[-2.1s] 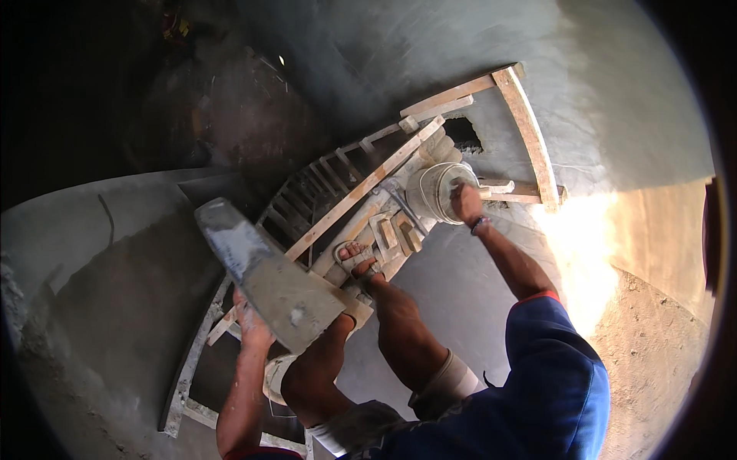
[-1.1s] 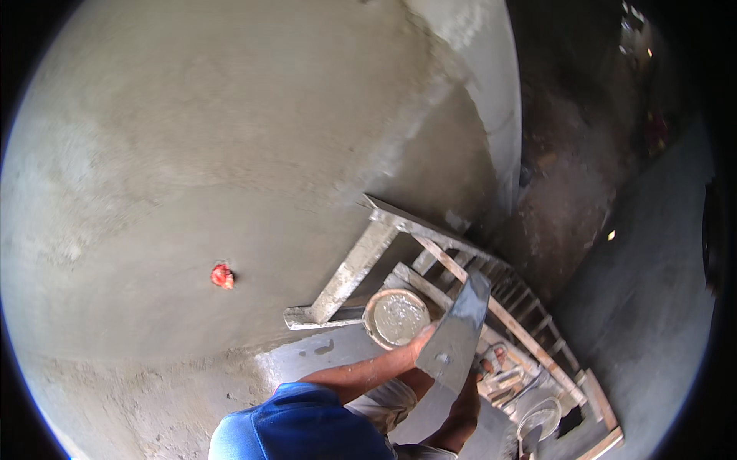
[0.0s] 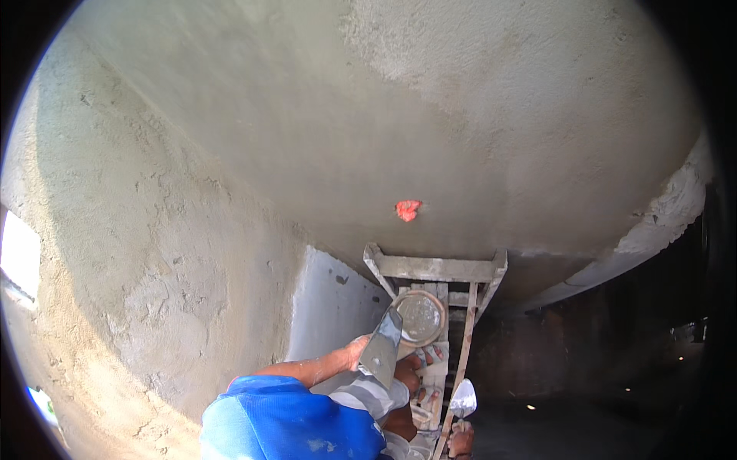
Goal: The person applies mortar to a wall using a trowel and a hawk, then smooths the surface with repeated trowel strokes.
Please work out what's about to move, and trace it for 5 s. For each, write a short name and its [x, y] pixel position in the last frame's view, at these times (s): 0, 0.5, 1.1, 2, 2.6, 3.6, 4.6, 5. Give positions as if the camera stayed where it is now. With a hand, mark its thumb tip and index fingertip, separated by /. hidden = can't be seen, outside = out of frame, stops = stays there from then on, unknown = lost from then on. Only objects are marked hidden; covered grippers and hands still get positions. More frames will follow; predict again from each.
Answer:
long rectangular steel plastering trowel: [383, 347] [362, 352] [354, 346] [377, 342] [384, 340] [402, 334] [408, 337] [440, 313]
small pointed trowel with wooden handle: [463, 404] [449, 369] [423, 348] [418, 344] [418, 339] [403, 346] hidden hidden
left hand: [379, 340]/[388, 346] [352, 342]/[361, 350] [342, 336]/[355, 345] [373, 336]/[380, 338] [380, 337]/[388, 336] [402, 332]/[412, 333] [405, 333]/[414, 336] [432, 313]/[441, 317]
right hand: [453, 425]/[456, 423] [447, 390]/[453, 386] [419, 350]/[421, 356] [415, 348]/[421, 345] [416, 351]/[422, 346] [399, 357]/[407, 348] [420, 356]/[417, 353] [440, 347]/[437, 334]

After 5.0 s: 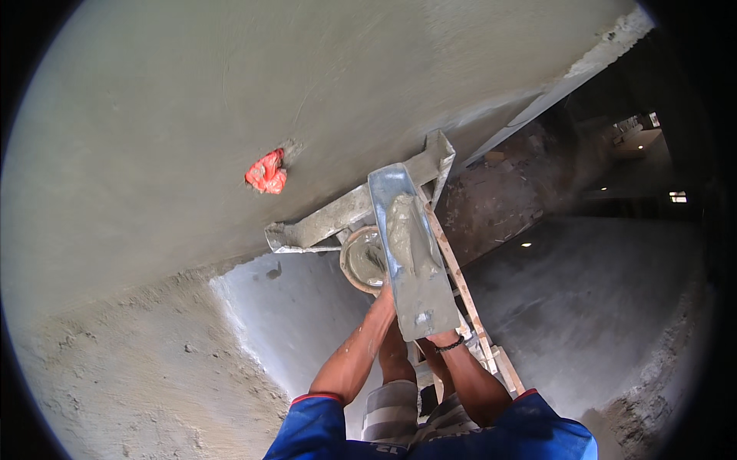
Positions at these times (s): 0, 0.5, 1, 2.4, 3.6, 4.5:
long rectangular steel plastering trowel: [412, 253] [430, 241] [443, 237] [429, 175] [443, 106] outside
left hand: [403, 259]/[416, 256] [421, 239]/[432, 233] [411, 200]/[444, 200] [312, 267]/[329, 260] [305, 294]/[322, 284] [293, 313]/[308, 300]
right hand: [439, 295]/[424, 280] [447, 287]/[434, 275] [450, 287]/[436, 275] [420, 191]/[413, 182] [461, 125]/[449, 123] outside

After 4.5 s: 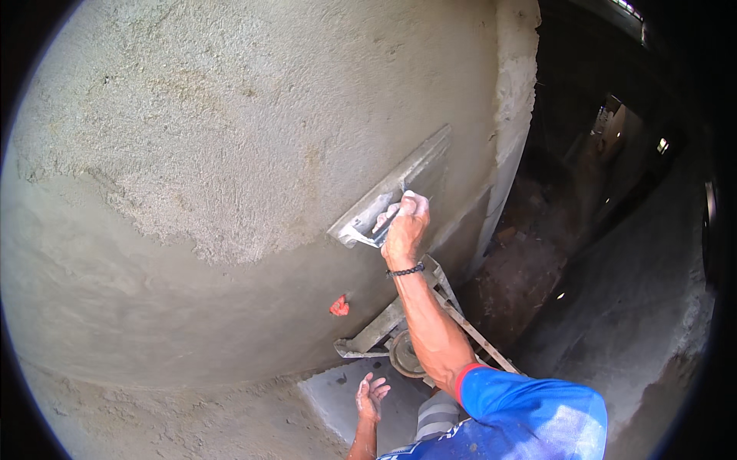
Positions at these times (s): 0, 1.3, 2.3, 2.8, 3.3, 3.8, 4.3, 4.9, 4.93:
long rectangular steel plastering trowel: [389, 190] [413, 206] [251, 305] [424, 274] [419, 271] [418, 249] [355, 168] [117, 296] [126, 308]
left hand: [363, 382]/[371, 375] [367, 394]/[372, 390] [373, 395]/[379, 390] [372, 419]/[375, 418] [373, 417]/[375, 417] [377, 410]/[381, 408] [381, 392]/[384, 388] [375, 401]/[379, 395] [376, 403]/[380, 397]
right hand: [407, 196]/[404, 196] [433, 204]/[421, 208] [288, 325]/[293, 308] [439, 269]/[428, 276] [430, 268]/[423, 274] [432, 245]/[424, 253] [384, 159]/[377, 174] [150, 316]/[165, 301] [158, 327]/[172, 311]

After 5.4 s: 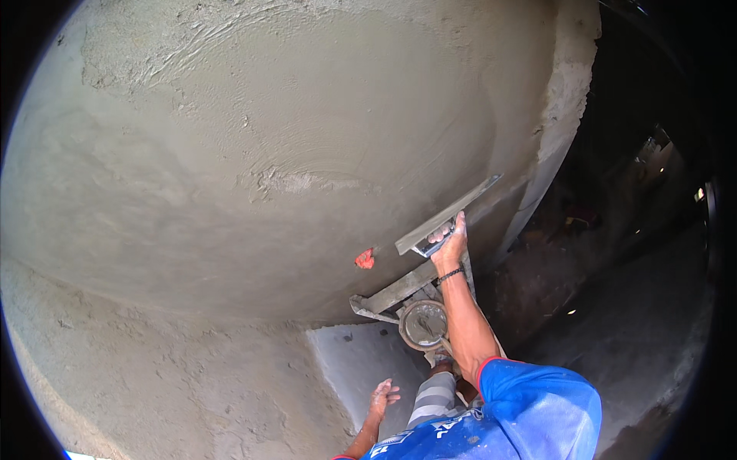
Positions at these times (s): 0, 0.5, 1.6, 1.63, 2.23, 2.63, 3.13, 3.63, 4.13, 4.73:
long rectangular steel plastering trowel: [446, 216] [301, 149] [473, 234] [473, 231] [506, 174] [461, 228] [479, 159] [433, 211] [444, 232] [333, 117]
left hand: [387, 383]/[389, 380] [371, 369]/[373, 366] [373, 379]/[372, 379] [372, 378]/[371, 378] [384, 365]/[383, 368] [381, 372]/[380, 374] [387, 369]/[387, 371] [387, 352]/[386, 353] [379, 371]/[378, 373] [392, 359]/[393, 360]
right hand: [457, 212]/[446, 218] [301, 165]/[316, 168] [489, 234]/[477, 230] [488, 231]/[477, 227] [524, 172]/[513, 177] [473, 226]/[466, 231] [497, 157]/[491, 163] [447, 207]/[444, 210] [456, 231]/[451, 236] [336, 160]/[354, 156]

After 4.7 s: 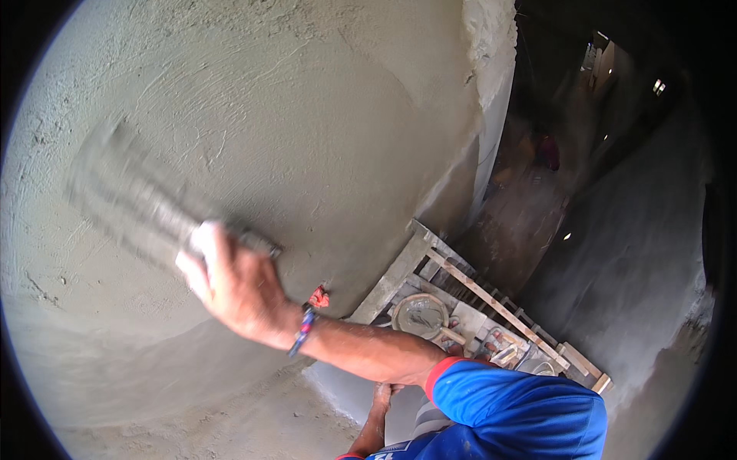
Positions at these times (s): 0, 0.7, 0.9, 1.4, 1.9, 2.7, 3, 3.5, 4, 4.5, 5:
long rectangular steel plastering trowel: [161, 207] [399, 260] [382, 280] [380, 263] [371, 263] [372, 273] [371, 265] [355, 251] [392, 228] [240, 286] [371, 239]
left hand: [391, 374]/[394, 372] [390, 399]/[392, 399] [388, 393]/[391, 393] [383, 395]/[384, 395] [384, 391]/[386, 390] [387, 387]/[388, 387] [387, 385]/[389, 385] [389, 381]/[393, 379] [390, 377]/[392, 377] [388, 375]/[390, 370] [392, 383]/[395, 383]
right hand: [189, 257]/[207, 240] [411, 254]/[408, 264] [393, 273]/[389, 283] [387, 260]/[384, 269] [379, 259]/[377, 268] [378, 267]/[376, 274] [377, 259]/[376, 270] [357, 270]/[356, 267] [403, 220]/[401, 229] [262, 311]/[272, 285] [381, 235]/[381, 245]

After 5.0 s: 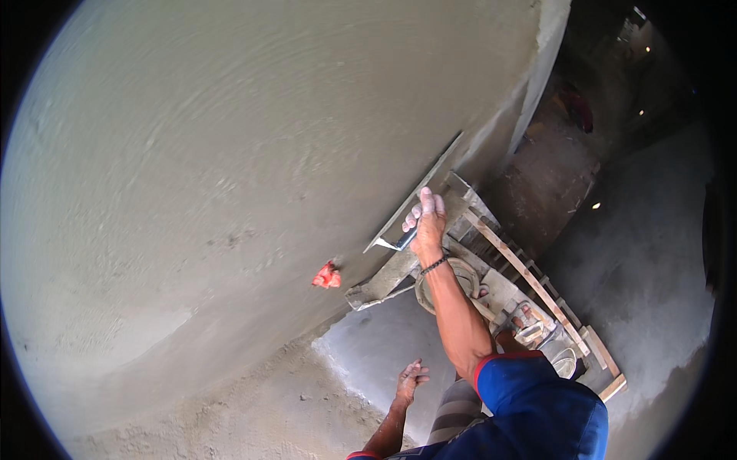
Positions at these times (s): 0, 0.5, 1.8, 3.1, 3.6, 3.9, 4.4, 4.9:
long rectangular steel plastering trowel: [412, 193] [145, 341] [340, 279] hidden hidden hidden [159, 296] [299, 239]
left hand: [418, 363]/[421, 361] [408, 370]/[407, 358] [414, 370]/[417, 364] [419, 374]/[423, 369] [410, 359]/[414, 351] [425, 368]/[429, 363] [413, 371]/[417, 367] [416, 385]/[420, 382]
right hand: [425, 189]/[424, 203] [179, 365]/[177, 342] [351, 284]/[359, 262] unknown

